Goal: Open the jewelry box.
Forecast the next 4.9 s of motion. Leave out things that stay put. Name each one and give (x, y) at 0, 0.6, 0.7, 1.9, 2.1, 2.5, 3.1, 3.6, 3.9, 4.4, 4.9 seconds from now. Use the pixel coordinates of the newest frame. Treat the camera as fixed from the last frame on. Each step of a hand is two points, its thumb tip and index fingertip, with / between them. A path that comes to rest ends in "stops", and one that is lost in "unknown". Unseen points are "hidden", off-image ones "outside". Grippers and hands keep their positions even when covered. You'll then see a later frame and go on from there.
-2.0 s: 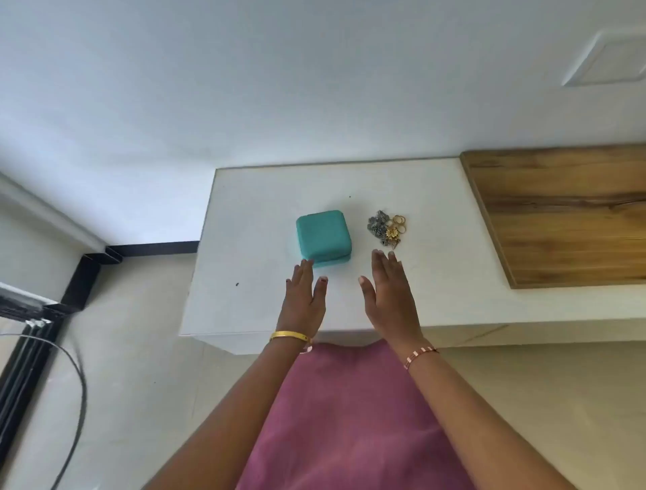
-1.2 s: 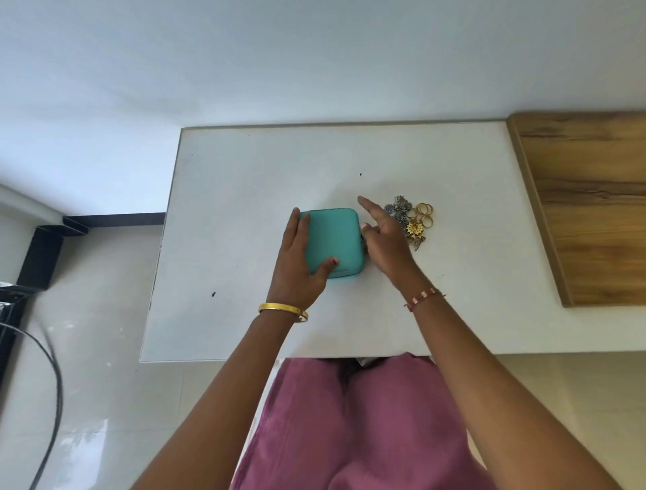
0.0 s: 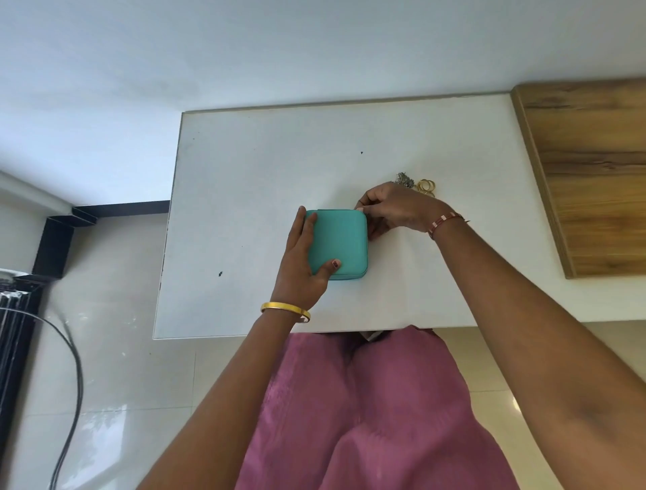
teal jewelry box: (337, 243) (337, 244) (336, 245) (339, 250) (337, 251) (337, 250) (337, 250) (336, 247) (337, 247) (338, 260) (338, 262)
left hand: (334, 259)/(311, 211) (332, 259)/(309, 210) (333, 259)/(310, 210) (333, 253)/(310, 216) (273, 261)/(271, 244) (344, 298)/(344, 298) (303, 286)/(301, 288) (290, 235)/(290, 235) (299, 209)/(306, 208) (298, 267)/(301, 234) (307, 279)/(300, 247)
right hand: (356, 212)/(356, 217) (366, 210)/(360, 212) (376, 216)/(369, 217) (341, 289)/(348, 294) (365, 271)/(370, 275) (357, 257)/(360, 232) (356, 261)/(359, 236) (357, 266)/(359, 244) (357, 266)/(359, 244) (346, 299)/(358, 248) (346, 287)/(360, 245)

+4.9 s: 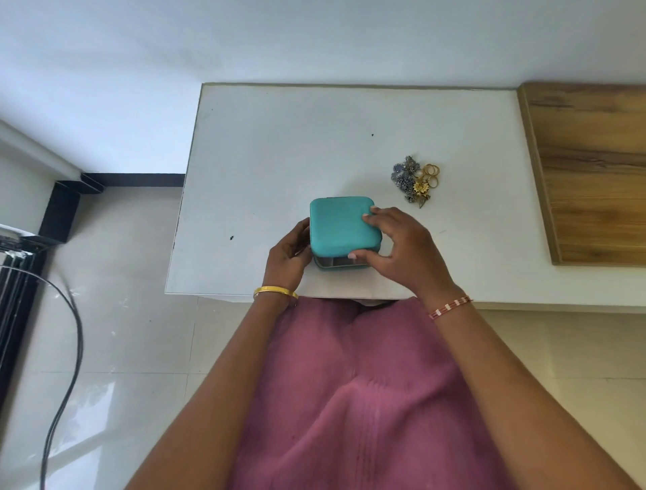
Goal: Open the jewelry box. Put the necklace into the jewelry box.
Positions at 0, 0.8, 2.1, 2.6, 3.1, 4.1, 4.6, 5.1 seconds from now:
teal jewelry box: (344, 231) (344, 208) (347, 215) stops
gold necklace with round pendant: hidden (331, 190) (336, 204) (335, 194) (345, 179) (405, 173) (397, 118) (390, 183)
left hand: (313, 247)/(309, 218) (317, 258)/(311, 222) (314, 196)/(322, 190) (312, 194)/(323, 196) (312, 195)/(319, 194) (316, 212)/(310, 196) (314, 186)/(321, 169) (317, 202)/(313, 178)
right hand: (351, 255)/(366, 218) (365, 154)/(370, 184) (342, 203)/(346, 199) (343, 196)/(342, 196) (357, 156)/(353, 155) (427, 144)/(426, 145) (434, 71)/(432, 73) (415, 143)/(416, 146)

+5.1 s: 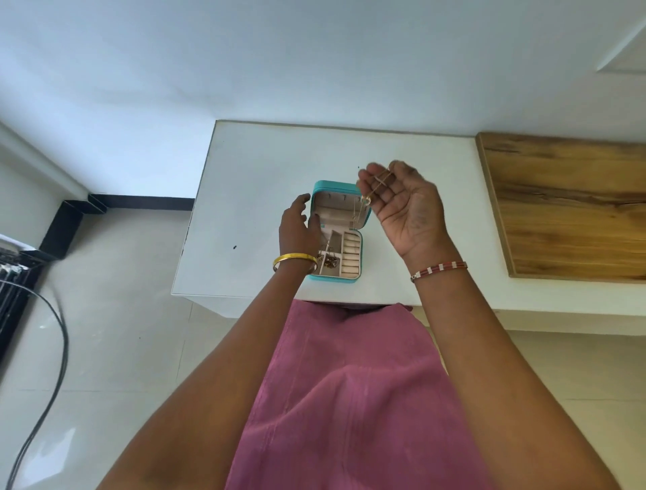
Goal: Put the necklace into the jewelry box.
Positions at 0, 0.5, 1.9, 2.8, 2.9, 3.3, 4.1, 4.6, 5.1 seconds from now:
gold necklace with round pendant: (370, 195) (388, 228) (402, 263) stops
thin chain necklace with silvery pendant: hidden hidden (327, 253) (338, 224) (351, 211) (377, 196) (383, 254) stops
left hand: (312, 214)/(309, 195) (357, 224)/(370, 235) (305, 257)/(316, 243) (309, 273)/(313, 251) stops
right hand: (389, 165)/(389, 166) (403, 197)/(403, 198) (343, 251)/(345, 248) (347, 213)/(345, 210) (355, 200)/(354, 197) (387, 171)/(389, 169) (392, 247)/(385, 240) (336, 259)/(335, 255) (335, 257)/(338, 259)

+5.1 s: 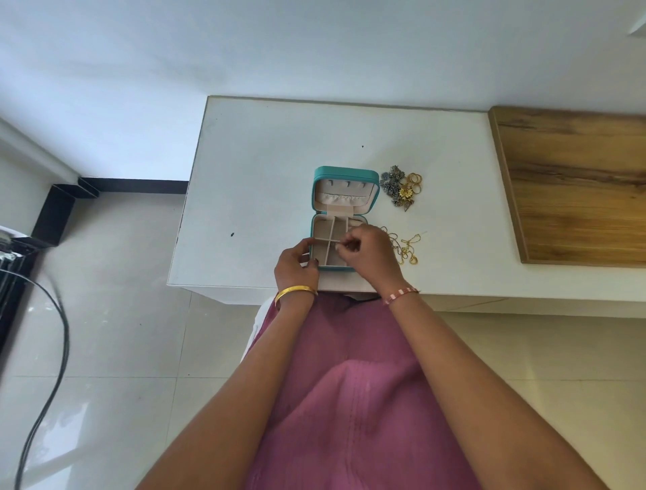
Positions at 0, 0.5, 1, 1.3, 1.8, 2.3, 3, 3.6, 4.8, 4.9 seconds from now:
teal jewelry box: (342, 216) (341, 217) (338, 216) (314, 195) (291, 173) stops
gold necklace with round pendant: (409, 250) (409, 250) (409, 250) (409, 250) (409, 250) (409, 250) (408, 251) (413, 246) (397, 219) (413, 213)
small dark gold jewelry piece: (338, 247) (396, 248) (392, 248) stops
left hand: (312, 262)/(315, 240) (311, 262)/(315, 240) (310, 259)/(314, 239) (283, 239)/(287, 218) (262, 211)/(265, 194) (349, 235)/(361, 222) (369, 256)/(373, 244) (384, 250)/(393, 230) (316, 242)/(326, 241) (313, 245)/(322, 245)
right hand: (339, 245)/(342, 246) (399, 237)/(400, 241) (359, 249)/(361, 243) (339, 235)/(338, 223) (321, 211)/(317, 202) (417, 235)/(413, 229) (406, 260)/(415, 253) (411, 237)/(416, 233) (446, 202)/(451, 198) (446, 199)/(451, 195)

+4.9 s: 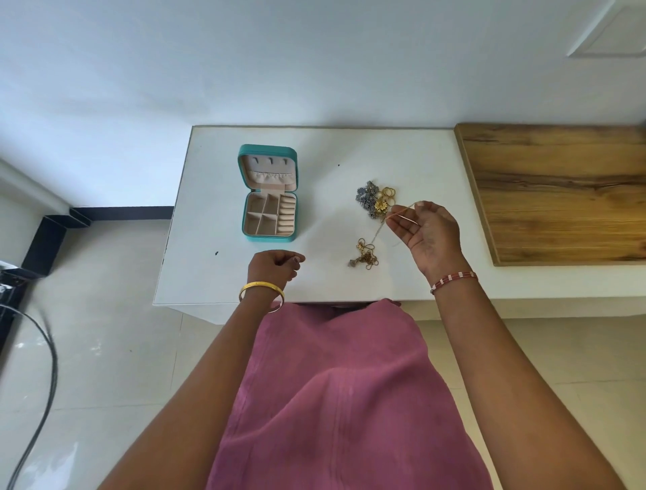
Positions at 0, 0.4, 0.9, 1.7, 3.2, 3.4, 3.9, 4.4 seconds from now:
gold necklace with round pendant: (383, 223) (353, 227) (346, 251) (335, 236) (326, 242) (324, 253) (313, 259) (319, 277)
left hand: (293, 258)/(302, 259) (338, 228)/(346, 218) (347, 226)/(350, 219) (303, 222)/(303, 221) (280, 244)/(286, 247) (276, 242)/(277, 245) (312, 250)/(308, 253) (304, 246)/(304, 247)
right hand: (413, 209)/(416, 204) (357, 221)/(356, 217) (366, 215)/(353, 205) (358, 237)/(353, 237) (362, 219)/(372, 242) (350, 241)/(358, 257) (314, 255)/(314, 252) (324, 254)/(322, 259)

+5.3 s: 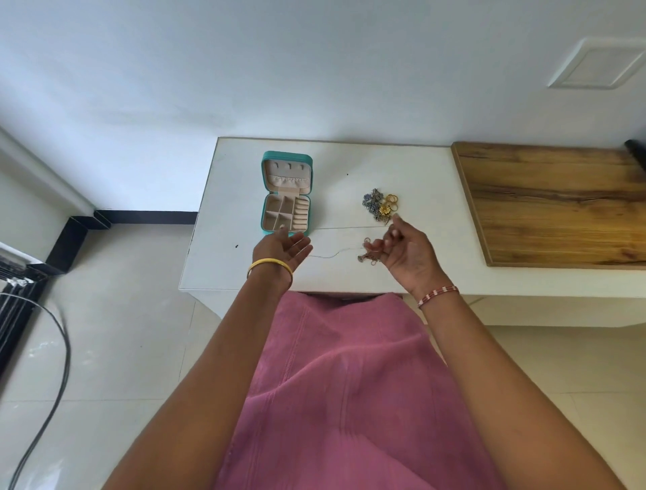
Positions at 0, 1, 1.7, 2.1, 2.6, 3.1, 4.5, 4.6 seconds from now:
gold necklace with round pendant: (341, 240) (363, 236) (361, 233) (361, 233) (356, 235) (356, 235) hidden hidden
thin chain necklace with silvery pendant: (367, 252) (367, 252) (367, 252) (367, 252) (366, 251) (374, 247) (342, 248) (344, 254)
left hand: (289, 232)/(295, 233) (322, 248)/(323, 245) (316, 241)/(316, 239) (313, 244)/(308, 239) (329, 263)/(330, 256) (339, 267)/(342, 258) (311, 225)/(322, 218) (320, 226)/(332, 220)
right hand: (390, 216)/(393, 234) (407, 231)/(404, 226) (406, 228)/(404, 228) (403, 226)/(403, 229) (370, 257)/(367, 249) (381, 238)/(378, 237) (355, 254)/(352, 252) (349, 247)/(346, 245)

